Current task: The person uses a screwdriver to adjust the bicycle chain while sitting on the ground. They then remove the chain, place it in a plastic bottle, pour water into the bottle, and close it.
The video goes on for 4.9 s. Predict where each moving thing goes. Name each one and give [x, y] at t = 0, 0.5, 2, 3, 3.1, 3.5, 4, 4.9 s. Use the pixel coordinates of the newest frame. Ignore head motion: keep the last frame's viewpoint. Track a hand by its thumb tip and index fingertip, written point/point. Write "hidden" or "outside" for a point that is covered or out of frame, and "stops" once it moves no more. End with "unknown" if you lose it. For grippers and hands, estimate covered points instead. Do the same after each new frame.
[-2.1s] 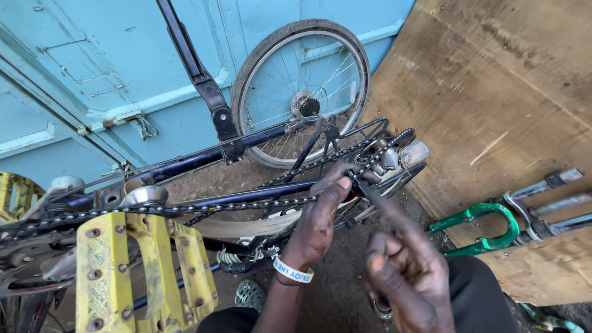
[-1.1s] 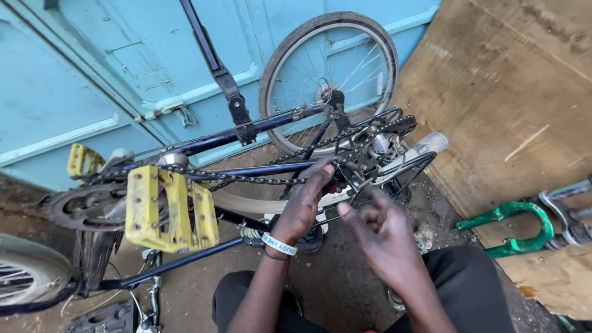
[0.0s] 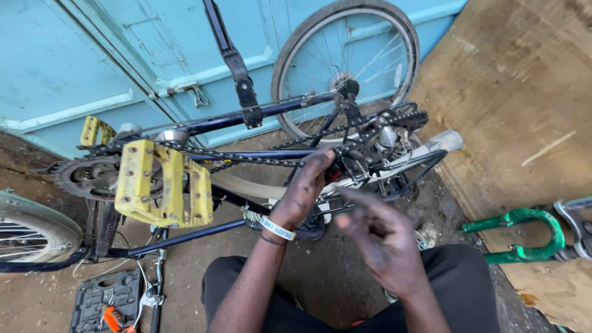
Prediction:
black bicycle chain: [278, 162] [285, 164] [295, 162] [305, 158] [306, 155] [309, 142] [303, 143] [238, 177]
black and red chain breaker tool: [342, 166] [345, 168] [375, 188] [378, 201] [389, 185] [431, 166] [402, 165] [419, 103]
left hand: [330, 159]/[351, 157] [334, 152]/[360, 155] [329, 146]/[355, 139] [332, 138]/[364, 141] [335, 140]/[366, 143] [334, 176]/[337, 171] [331, 148]/[326, 143] [305, 177]/[306, 173]
right hand: [339, 222]/[337, 189] [351, 211]/[382, 169] [361, 175]/[369, 151] [365, 188]/[356, 178] [378, 177]/[378, 165] [456, 157]/[443, 167] [370, 152]/[377, 133] [393, 105]/[387, 98]

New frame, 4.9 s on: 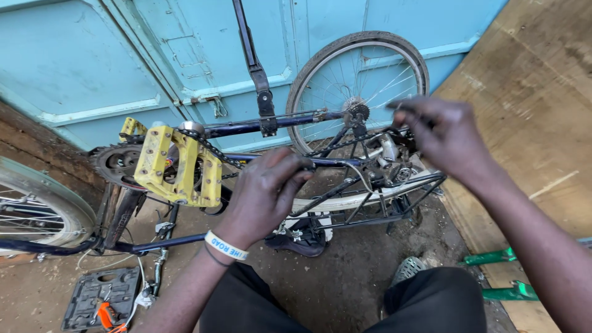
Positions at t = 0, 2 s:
black bicycle chain: [250, 166] [17, 118]
black and red chain breaker tool: [416, 118] [453, 107]
left hand: [308, 174]/[309, 171] outside
right hand: [393, 119]/[388, 112] [386, 99]/[394, 76]

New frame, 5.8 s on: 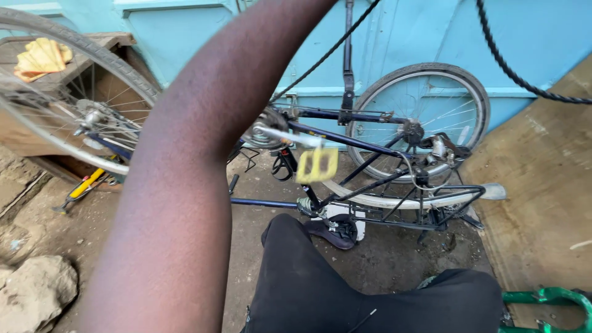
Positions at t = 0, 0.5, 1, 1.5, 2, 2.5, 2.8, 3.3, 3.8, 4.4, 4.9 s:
black bicycle chain: hidden hidden [438, 127] [374, 160] [329, 234] [291, 260] [245, 239] [156, 227] [71, 196] [54, 197] [44, 229]
black and red chain breaker tool: hidden hidden hidden [452, 211] [355, 249] hidden hidden hidden hidden hidden [40, 240]

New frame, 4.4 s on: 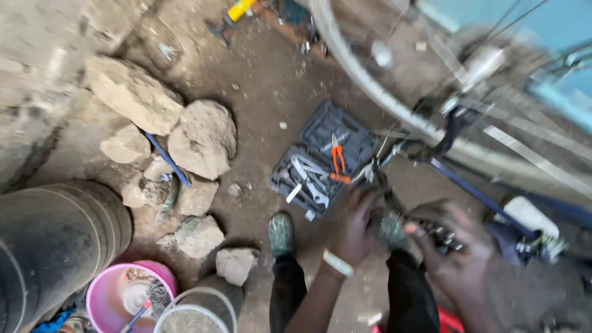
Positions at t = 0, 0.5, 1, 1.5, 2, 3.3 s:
black bicycle chain: [421, 225] [336, 196] [325, 164] [288, 133] [259, 95] [306, 160]
black and red chain breaker tool: hidden [360, 244] [359, 150] [359, 108] [359, 84] [351, 205]
clear cut-off plastic bottle cup: hidden hidden hidden [325, 34] [361, 49] [343, 181]
left hand: [375, 220]/[388, 188] [291, 176]/[298, 167] [315, 163]/[322, 154] [276, 139]/[279, 132] [252, 102]/[259, 99] [292, 153]/[296, 152]
right hand: [409, 225]/[408, 223] [357, 210]/[362, 205] [326, 180]/[337, 153] [324, 115]/[332, 109] [357, 80]/[363, 64] [349, 199]/[351, 208]

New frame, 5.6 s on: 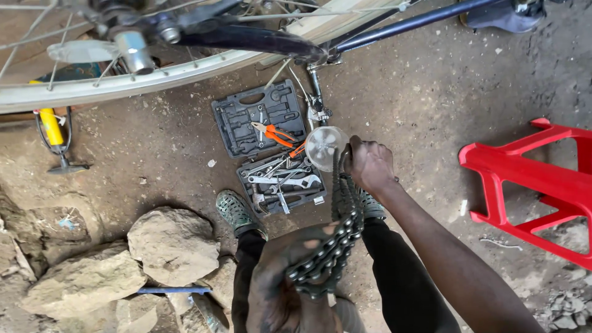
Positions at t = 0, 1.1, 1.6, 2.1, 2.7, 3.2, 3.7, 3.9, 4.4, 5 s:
black bicycle chain: [333, 245] [290, 173] [236, 184] [174, 197] [116, 197] [126, 183] [116, 186] [114, 195] [189, 237] [375, 159]
black and red chain breaker tool: [346, 162] [330, 173] [252, 188] [174, 203] hidden hidden hidden [95, 140] [236, 206] [524, 196]
clear cut-off plastic bottle cup: [327, 148] [292, 177] [234, 193] [159, 209] [111, 206] [122, 190] [112, 192] [112, 199] [192, 242] [377, 163]
blue plastic water bottle: hidden hidden hidden [21, 112] [35, 101] [60, 117] [86, 132] [83, 161] [196, 223] [495, 180]
left hand: [306, 326]/[281, 325] [280, 201]/[243, 181] [239, 202]/[241, 194] [164, 212]/[162, 209] [103, 213]/[111, 211] [107, 198]/[128, 195] [103, 203]/[116, 199] [97, 218]/[119, 213] [185, 253]/[191, 247] [383, 170]/[370, 178]
right hand: [348, 155]/[353, 155] [311, 177]/[321, 183] [247, 199]/[257, 207] [173, 216]/[176, 214] [26, 94]/[45, 69] unknown

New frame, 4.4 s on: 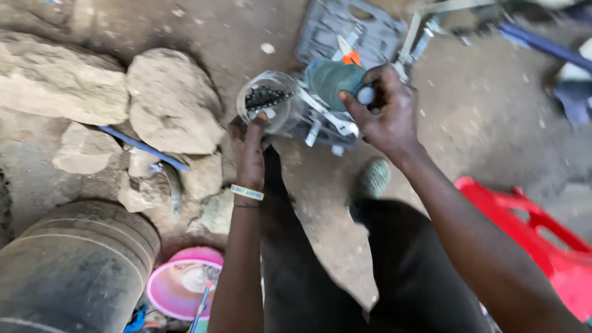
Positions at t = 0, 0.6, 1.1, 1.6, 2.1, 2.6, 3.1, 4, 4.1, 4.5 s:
black bicycle chain: [265, 98] [443, 141] [402, 140] [422, 142] stops
black and red chain breaker tool: [367, 95] [561, 228] [503, 200] [491, 184] [540, 222] hidden hidden [544, 226] [544, 225] hidden
clear cut-off plastic bottle cup: [271, 104] [446, 145] [402, 142] [424, 146] stops
blue plastic water bottle: [333, 83] [565, 206] [504, 189] [491, 172] [513, 209] [504, 219] [483, 226] [447, 218] [451, 217] [460, 210]
left hand: [267, 109]/[254, 109] [452, 153]/[423, 154] [396, 147]/[392, 148] [442, 167]/[435, 151] [485, 210]/[491, 187] [486, 229]/[478, 208] [459, 235]/[456, 215] [427, 227]/[425, 204] [430, 227]/[425, 203] [435, 220]/[431, 197]
right hand: [349, 93]/[369, 81] [542, 219]/[564, 222] [493, 191]/[508, 192] [481, 180]/[492, 178] [528, 223]/[538, 214] [530, 199]/[525, 214] [509, 213]/[511, 219] [488, 222]/[484, 213] [487, 225]/[483, 208] [491, 215]/[487, 201]

